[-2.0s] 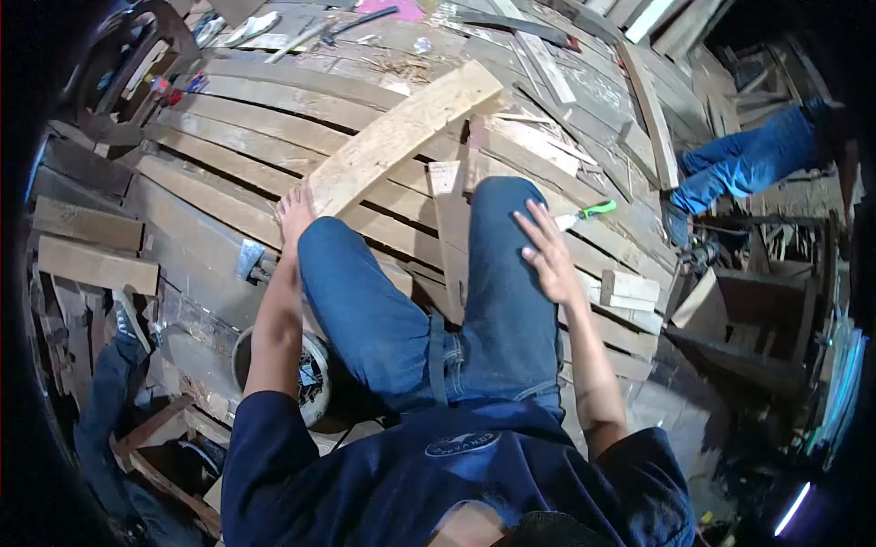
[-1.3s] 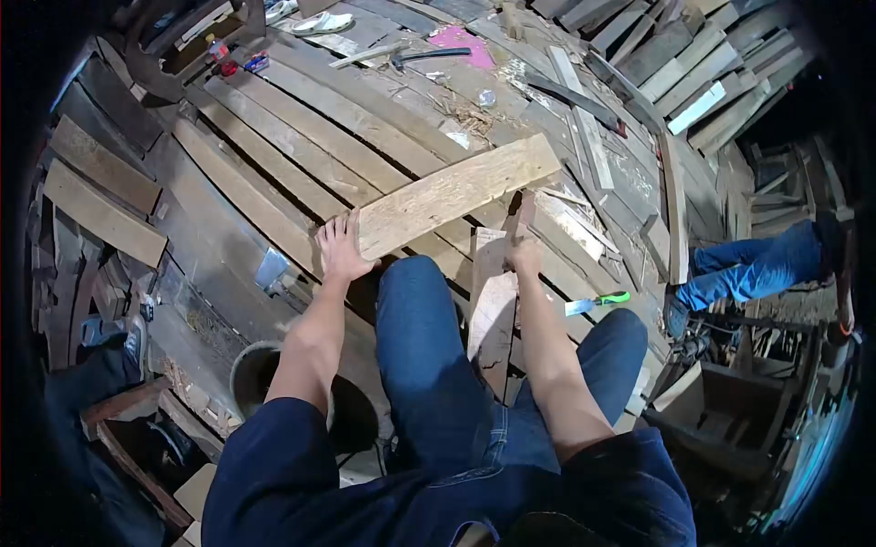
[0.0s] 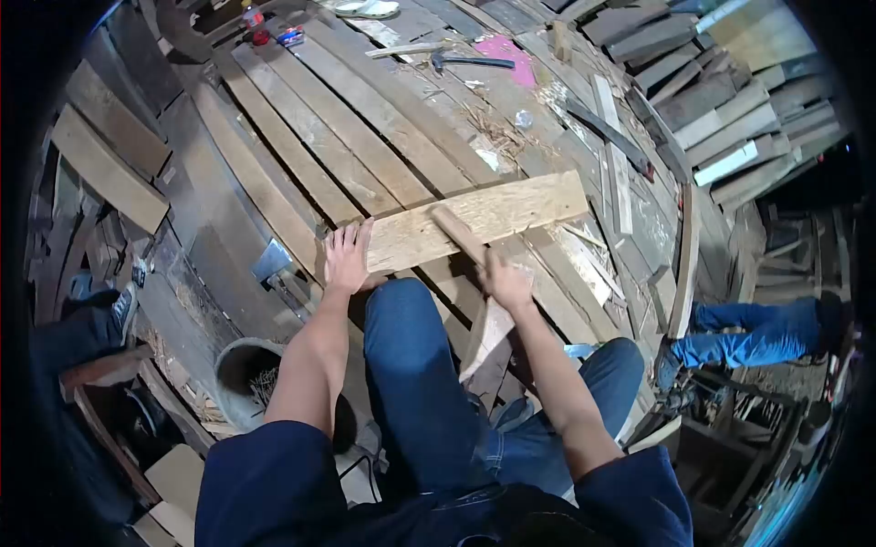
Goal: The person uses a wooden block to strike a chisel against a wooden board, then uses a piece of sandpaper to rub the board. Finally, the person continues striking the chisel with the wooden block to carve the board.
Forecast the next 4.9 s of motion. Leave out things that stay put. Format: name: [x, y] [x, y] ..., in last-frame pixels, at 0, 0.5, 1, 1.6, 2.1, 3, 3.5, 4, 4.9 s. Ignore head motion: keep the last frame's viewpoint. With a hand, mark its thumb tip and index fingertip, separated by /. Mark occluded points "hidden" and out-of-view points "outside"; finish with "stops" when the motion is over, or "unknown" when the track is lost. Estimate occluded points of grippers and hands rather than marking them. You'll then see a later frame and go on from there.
narrow wooden sanding block: [465, 241] [501, 217] [542, 200] [462, 216] [514, 202] [499, 219] [425, 273] [447, 270] [464, 261]
right hand: [479, 268]/[493, 251] [499, 240]/[514, 231] [535, 219]/[546, 213] [485, 231]/[493, 209] [515, 216]/[529, 203] [482, 247]/[499, 242] [432, 305]/[449, 292] [444, 298]/[464, 290] [458, 289]/[478, 287]

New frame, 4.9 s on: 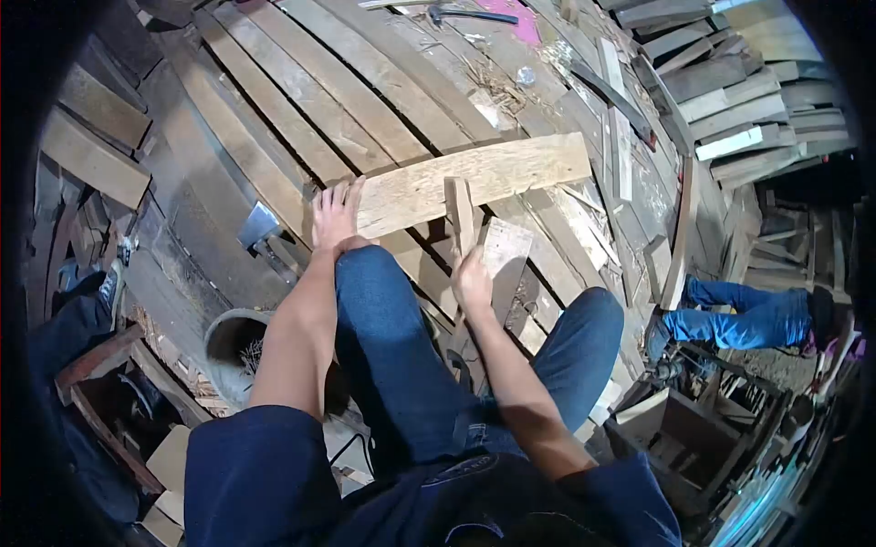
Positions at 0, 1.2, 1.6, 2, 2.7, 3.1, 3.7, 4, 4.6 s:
narrow wooden sanding block: [461, 223] [470, 222] [522, 191] [554, 187] [507, 201] [553, 165] [524, 165] [453, 184] [507, 156]
right hand: [455, 252]/[475, 249] [471, 243]/[494, 239] [500, 207]/[516, 213] [535, 196]/[542, 204] [493, 222]/[511, 222] [543, 172]/[555, 183] [509, 179]/[523, 188] [453, 211]/[474, 205] [500, 174]/[513, 184]

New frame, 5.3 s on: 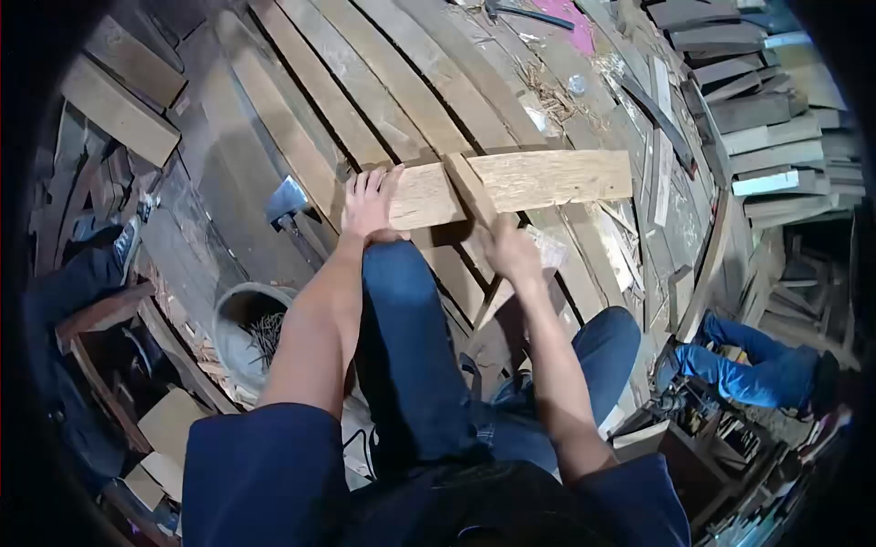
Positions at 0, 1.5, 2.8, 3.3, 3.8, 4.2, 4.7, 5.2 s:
thick pale wooden board: [498, 182] [500, 182] [488, 167] [470, 158] [495, 178] stops
narrow wooden sanding block: [475, 196] [497, 188] [492, 205] [524, 223] [554, 226] [540, 218] [539, 217] [553, 224]
left hand: [405, 235]/[405, 163] [402, 236]/[400, 164] [411, 228]/[412, 172] [404, 228]/[407, 168] [513, 239]/[492, 229] [476, 221]/[474, 222] [484, 216]/[536, 212] [605, 442]/[629, 404]
right hand: [482, 228]/[504, 227] [484, 213]/[504, 217] [473, 234]/[491, 235] [542, 251]/[540, 239] [570, 247]/[567, 242] [553, 242]/[558, 239] [550, 243]/[556, 238] [556, 250]/[561, 251]

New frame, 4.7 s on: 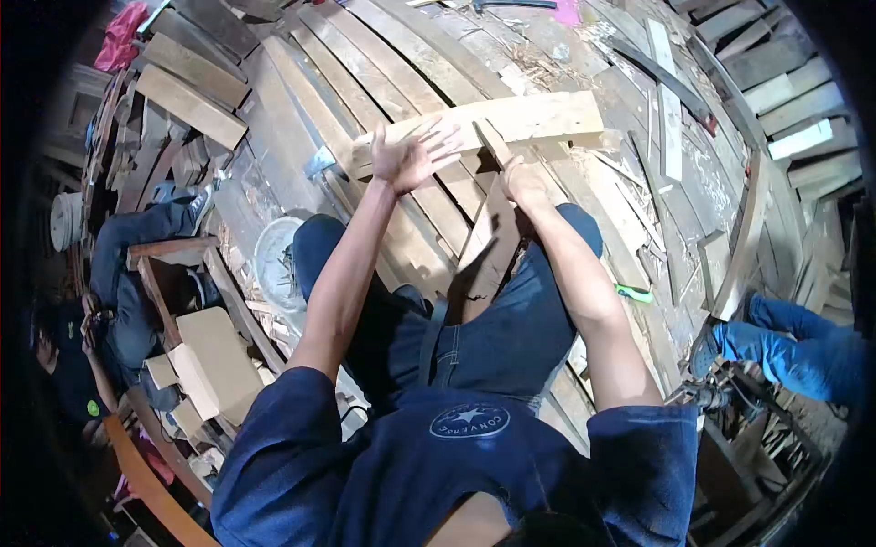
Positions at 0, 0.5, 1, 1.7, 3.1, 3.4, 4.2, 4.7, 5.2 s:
narrow wooden sanding block: [495, 148] [502, 148] [501, 147] [492, 146] [476, 156] [465, 159] [645, 236] [653, 253] [666, 274]
left hand: [381, 115]/[444, 119] [525, 338]/[552, 292] [508, 300]/[518, 273] [422, 175]/[414, 162] [372, 164]/[366, 163] [373, 165]/[364, 161] [501, 327]/[527, 317] [537, 249]/[542, 222] [543, 372]/[555, 360]
right hand: [509, 169]/[518, 167] [509, 171]/[519, 175] [514, 173]/[517, 169] [495, 166]/[512, 166] [468, 179]/[479, 178] [462, 188]/[470, 180] [636, 253]/[634, 263] [643, 271]/[643, 283] [652, 292]/[648, 299]

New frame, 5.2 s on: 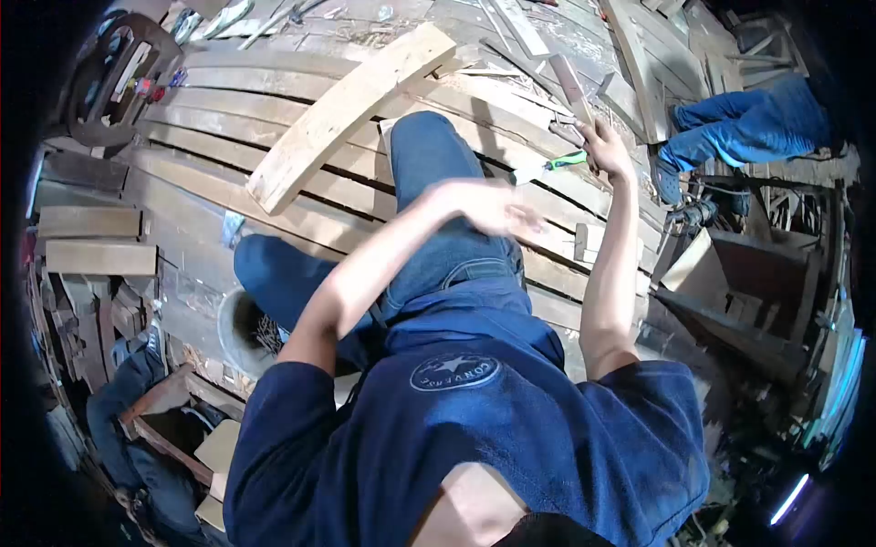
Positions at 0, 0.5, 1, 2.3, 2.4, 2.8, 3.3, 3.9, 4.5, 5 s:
narrow wooden sanding block: [578, 100] [595, 112] [609, 131] [566, 126] [567, 123] [589, 130] [593, 138] [588, 147] [584, 150] [579, 149]
left hand: [534, 237]/[537, 227] [528, 147]/[508, 134] [547, 248]/[551, 232] [470, 168]/[458, 136] [490, 218]/[482, 176] [427, 132]/[406, 125] [503, 246]/[535, 217] [511, 255]/[538, 219] [523, 224]/[520, 189] [513, 213]/[509, 172]
right hand: [577, 120]/[579, 132] [595, 139]/[596, 144] [605, 155]/[606, 165] [566, 151]/[566, 153] [568, 150]/[567, 152] [586, 153]/[589, 163] [591, 164]/[592, 175] [586, 169]/[588, 183] [582, 172]/[584, 184] [576, 170]/[579, 178]

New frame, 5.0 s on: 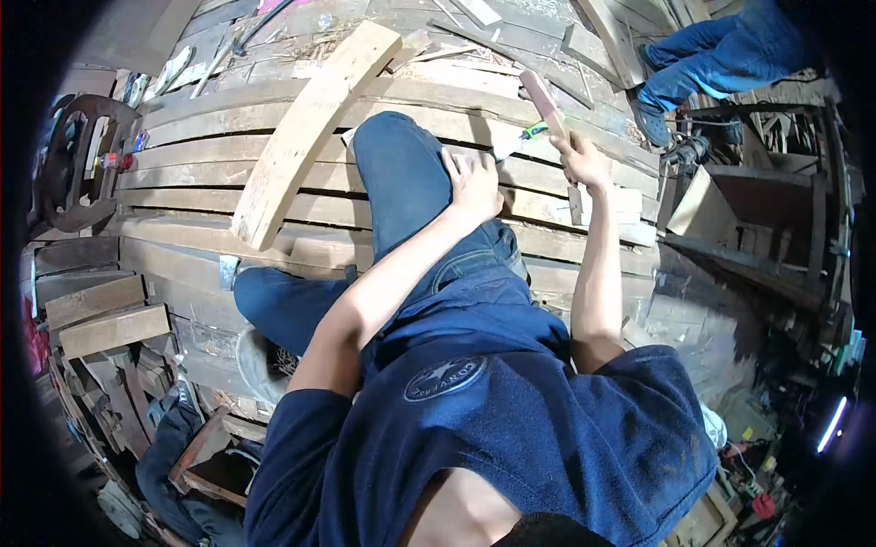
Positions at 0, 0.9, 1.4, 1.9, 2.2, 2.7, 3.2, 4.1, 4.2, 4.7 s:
thick pale wooden board: [307, 126] [307, 126] [307, 126] [307, 126] [307, 126] [307, 126] [307, 126] [304, 132] [304, 132] [296, 144]
narrow wooden sanding block: [549, 115] [548, 124] [539, 127] [538, 127] [533, 124] [547, 126] [562, 125] [448, 90] [381, 94] [269, 174]
left hand: [495, 196]/[481, 154] [466, 125]/[445, 95] [456, 165]/[447, 119] [461, 169]/[447, 124] [504, 259]/[494, 248] [493, 256]/[497, 232] [489, 239]/[477, 222] [267, 188]/[250, 192] [258, 207]/[241, 211] [216, 250]/[218, 253]
right hand: [551, 138]/[557, 145] [552, 150]/[555, 156] [544, 150]/[548, 156] [545, 152]/[548, 158] [539, 147]/[545, 155] [552, 150]/[559, 159] [568, 150]/[572, 154] [460, 113]/[470, 122] [398, 117]/[414, 122] [275, 196]/[288, 184]

